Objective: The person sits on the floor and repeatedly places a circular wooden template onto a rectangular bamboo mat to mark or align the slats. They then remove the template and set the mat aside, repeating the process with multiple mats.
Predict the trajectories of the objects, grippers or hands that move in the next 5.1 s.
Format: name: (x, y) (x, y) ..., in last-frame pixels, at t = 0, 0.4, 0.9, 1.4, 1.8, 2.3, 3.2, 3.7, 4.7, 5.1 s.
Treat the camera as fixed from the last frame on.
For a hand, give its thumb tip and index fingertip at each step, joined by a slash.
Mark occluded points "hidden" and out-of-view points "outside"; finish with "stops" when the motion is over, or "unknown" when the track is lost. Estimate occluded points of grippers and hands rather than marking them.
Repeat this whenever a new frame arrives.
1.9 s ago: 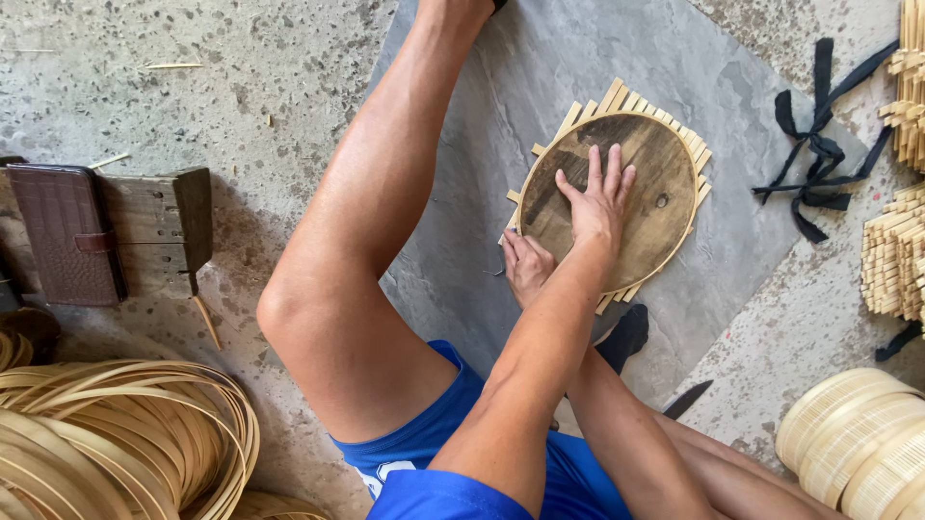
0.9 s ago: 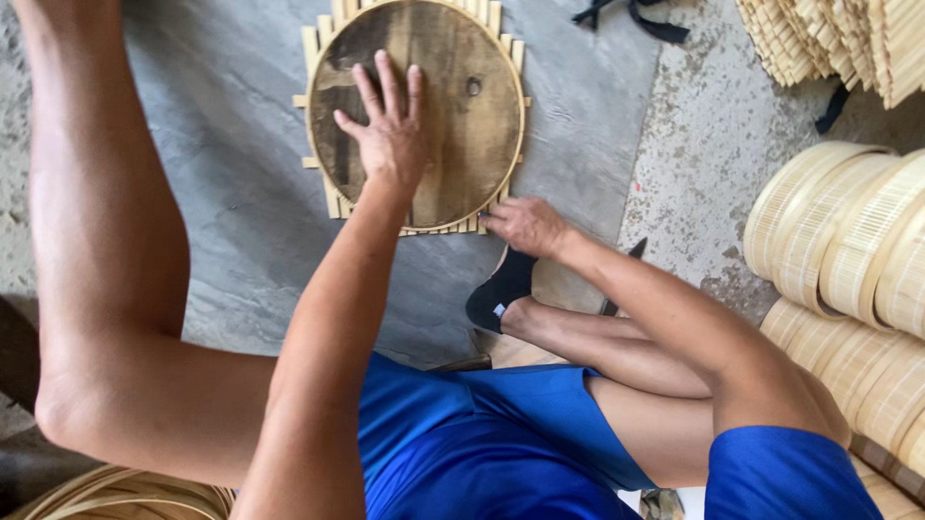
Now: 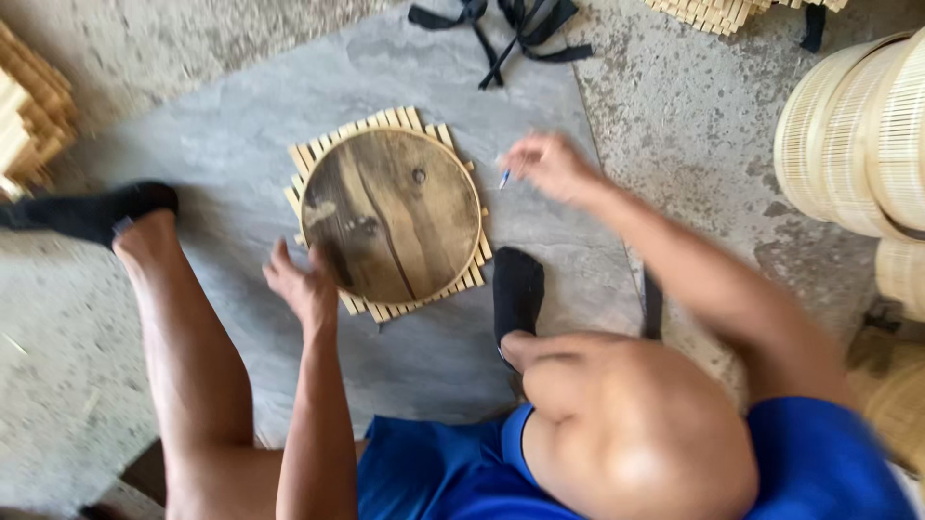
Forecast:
round wooden template: (390, 215) (368, 180) (239, 37) stops
bamboo slat mat: (389, 214) (389, 214) (389, 214) (365, 212) outside outside outside stops
bamboo slat mat: hidden hidden hidden hidden outside outside outside (303, 64) (352, 257) (339, 233)
small blue pen: (504, 178) (468, 166) (475, 188) (457, 195) (495, 211) (493, 226) (498, 239) (496, 224) hidden hidden
left hand: (320, 250)/(298, 241) (279, 236)/(283, 235) (243, 187)/(250, 196) (274, 251)/(282, 254) outside outside outside (247, 189)/(256, 179) (276, 324)/(274, 317) (260, 295)/(251, 287)
right hand: (501, 163)/(501, 164) (469, 150)/(469, 165) (475, 173)/(477, 186) (465, 175)/(454, 182) (489, 192)/(482, 202) (494, 208)/(484, 218) (504, 222)/(497, 238) (512, 211)/(495, 221) (440, 253)/(442, 249) (426, 227)/(437, 227)

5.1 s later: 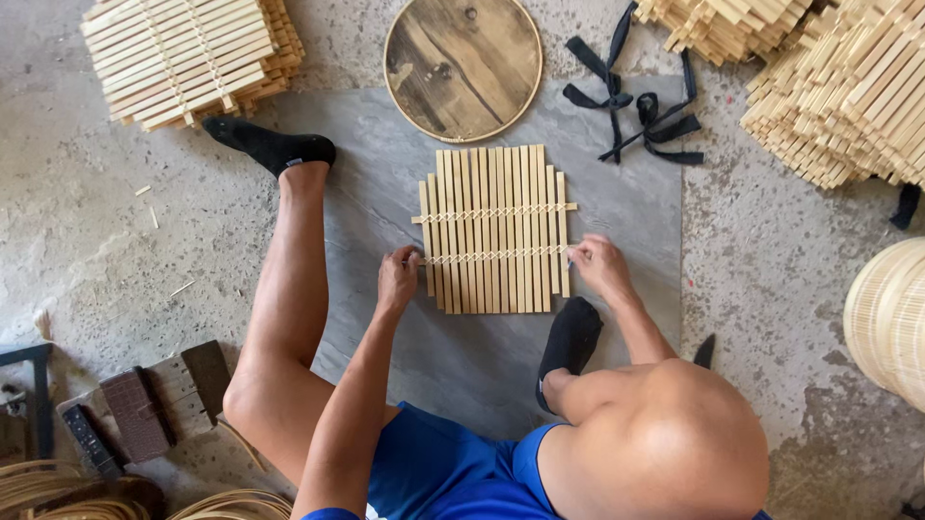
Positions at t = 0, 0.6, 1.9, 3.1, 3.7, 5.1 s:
round wooden template: (462, 64) (462, 64) (515, 225) (521, 228) (519, 223) (525, 230)
bamboo slat mat: (494, 230) (519, 227) stops
small blue pen: hidden (585, 254) (587, 274) (598, 275) (611, 271) (618, 280)
left hand: (415, 256)/(409, 249) (424, 137)/(424, 138) (428, 259)/(427, 258) (430, 260)/(429, 260) (440, 259)/(439, 258) (450, 259)/(449, 259)
right hand: (568, 251)/(576, 254) (588, 241)/(579, 241) (592, 263)/(587, 245) (600, 266)/(594, 248) (615, 259)/(610, 263) (622, 267)/(615, 270)

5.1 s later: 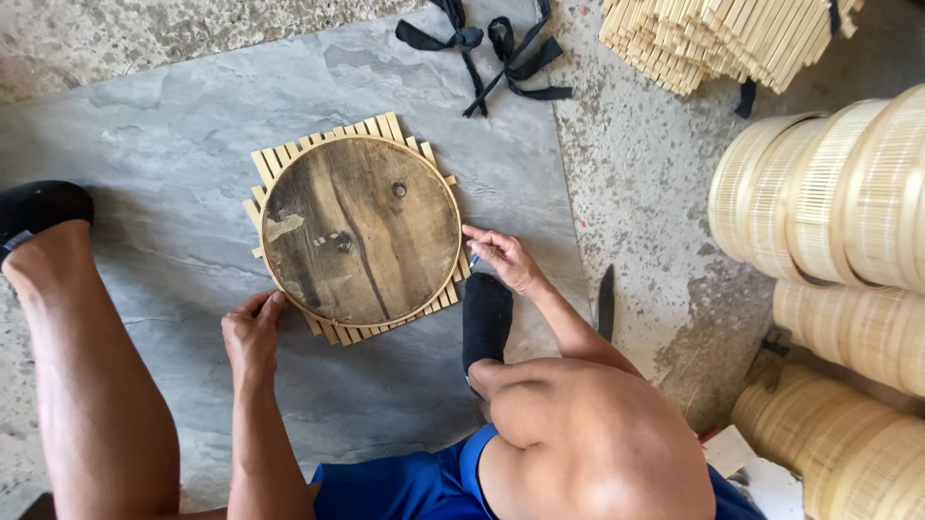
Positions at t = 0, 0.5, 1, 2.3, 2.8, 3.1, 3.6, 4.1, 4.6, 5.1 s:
small blue pen: (474, 260) (456, 189) hidden (321, 143) (428, 165) (446, 189) (463, 212) hidden hidden hidden
left hand: (279, 293)/(278, 289) (355, 253)/(326, 205) (353, 238)/(323, 201) (361, 251)/(338, 204) (381, 273)/(337, 203) (380, 276)/(337, 202) (382, 274)/(339, 201) (366, 241)/(333, 196) (360, 227)/(334, 184) (354, 239)/(323, 181)
right hand: (475, 247)/(469, 249) (459, 174)/(459, 176) (232, 232)/(228, 228) (323, 140)/(320, 137) (433, 168)/(436, 163) (453, 189)/(454, 186) (468, 215)/(469, 211) (420, 289)/(410, 286) (299, 315)/(289, 305) (304, 331)/(299, 318)

